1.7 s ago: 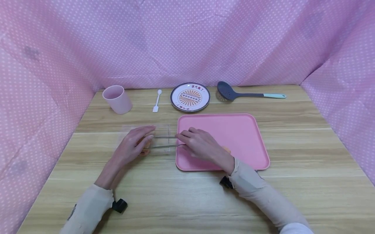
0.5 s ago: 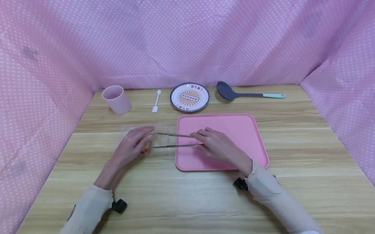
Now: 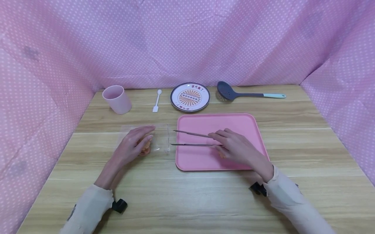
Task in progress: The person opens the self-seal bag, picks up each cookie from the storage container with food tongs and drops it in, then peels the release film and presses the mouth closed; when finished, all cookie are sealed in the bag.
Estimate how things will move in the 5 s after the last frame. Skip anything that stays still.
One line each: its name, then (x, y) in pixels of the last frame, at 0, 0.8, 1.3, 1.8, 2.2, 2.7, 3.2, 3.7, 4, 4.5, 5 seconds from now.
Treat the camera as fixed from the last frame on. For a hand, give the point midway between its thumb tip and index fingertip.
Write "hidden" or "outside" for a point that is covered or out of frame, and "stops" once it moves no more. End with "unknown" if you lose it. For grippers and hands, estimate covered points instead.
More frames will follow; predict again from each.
metal food tongs: (205, 140) (240, 148) (254, 156) (256, 160) (256, 160) (255, 159) (253, 155) (244, 150) (238, 146) (226, 142) (216, 139)
small golden cookie: (222, 155) (222, 155) (222, 155) (222, 155) (223, 151) (222, 150) (220, 147) (211, 143) (205, 140) (194, 137) (185, 135)
right hand: (211, 143) (248, 151) (261, 160) (266, 164) (267, 165) (265, 163) (262, 160) (253, 154) (245, 150) (232, 145) (221, 142)

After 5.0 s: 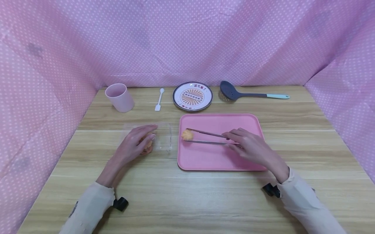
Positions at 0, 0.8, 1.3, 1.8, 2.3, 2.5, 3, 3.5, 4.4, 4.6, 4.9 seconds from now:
metal food tongs: (219, 139) (202, 139) (193, 139) (188, 139) (184, 138) (182, 139) (180, 138) (180, 138) (198, 138) (207, 137) (220, 136)
small golden cookie: (187, 135) (172, 136) (165, 136) (158, 136) (156, 134) (156, 135) (156, 135) (156, 135) (155, 139) stops
right hand: (224, 142) (207, 141) (198, 140) (191, 140) (185, 141) (183, 141) (181, 141) (181, 141) (203, 141) (211, 141) (225, 140)

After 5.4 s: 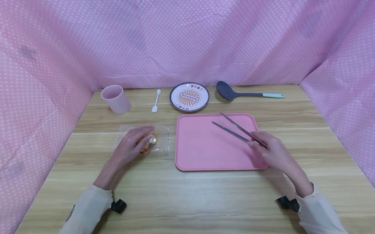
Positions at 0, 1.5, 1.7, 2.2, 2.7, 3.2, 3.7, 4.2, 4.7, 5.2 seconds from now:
metal food tongs: (245, 135) (286, 141) (286, 141) (286, 142) (286, 143) (286, 143) (290, 150) stops
right hand: (250, 139) (290, 150) (290, 151) (288, 151) (290, 147) (291, 146) (265, 139) (202, 150) (168, 153) (156, 154)

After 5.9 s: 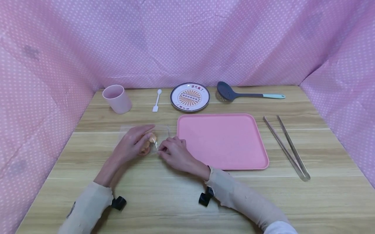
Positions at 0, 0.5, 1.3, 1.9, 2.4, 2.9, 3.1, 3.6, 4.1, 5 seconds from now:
clear self-seal bag: (151, 141) (150, 141) (149, 141) (152, 138) (157, 134) (162, 130) (167, 127) (182, 125) (185, 125) (189, 127)
left hand: (150, 131) (156, 120) (161, 125) (151, 117) (144, 112) (143, 105) (147, 102) (162, 102) (166, 104) (173, 106)
right hand: (156, 154) (156, 154) (157, 154) (167, 144) (176, 135) (188, 129) (194, 124) (213, 119) (219, 116) (223, 108)

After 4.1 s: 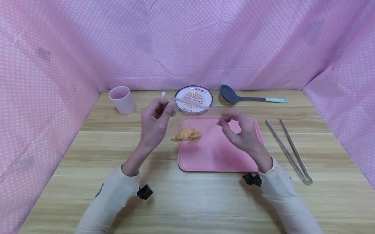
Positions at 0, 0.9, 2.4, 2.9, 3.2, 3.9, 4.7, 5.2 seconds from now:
clear self-seal bag: (190, 126) (194, 128) (196, 134) (195, 133) (195, 134) (196, 133) (195, 132) (191, 131)
thin translucent release film strip: hidden hidden hidden hidden hidden (206, 109) (222, 108) (231, 107)
left hand: (172, 105) (178, 107) (192, 115) (192, 116) (194, 115) (189, 113) (182, 111) (178, 109)
right hand: (222, 118) (226, 110) (195, 111) (198, 110) (201, 109) (213, 99) (235, 99) (249, 98)

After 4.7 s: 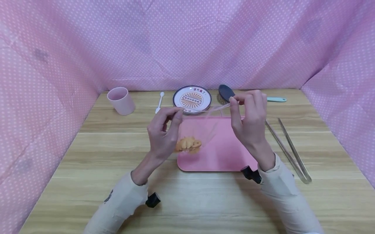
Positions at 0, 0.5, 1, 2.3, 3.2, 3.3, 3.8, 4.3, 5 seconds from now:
clear self-seal bag: (193, 132) (190, 131) (188, 131) (186, 129) (179, 128) (179, 128) (181, 130) stops
thin translucent release film strip: (220, 108) (229, 107) (236, 107) (251, 111) hidden hidden hidden hidden hidden
left hand: (180, 112) (176, 109) (174, 109) (169, 108) (164, 107) (164, 107) (164, 109) stops
right hand: (233, 98) (247, 97) (259, 98) (284, 103) (302, 110) (305, 112) (306, 125) (302, 132) (309, 135)

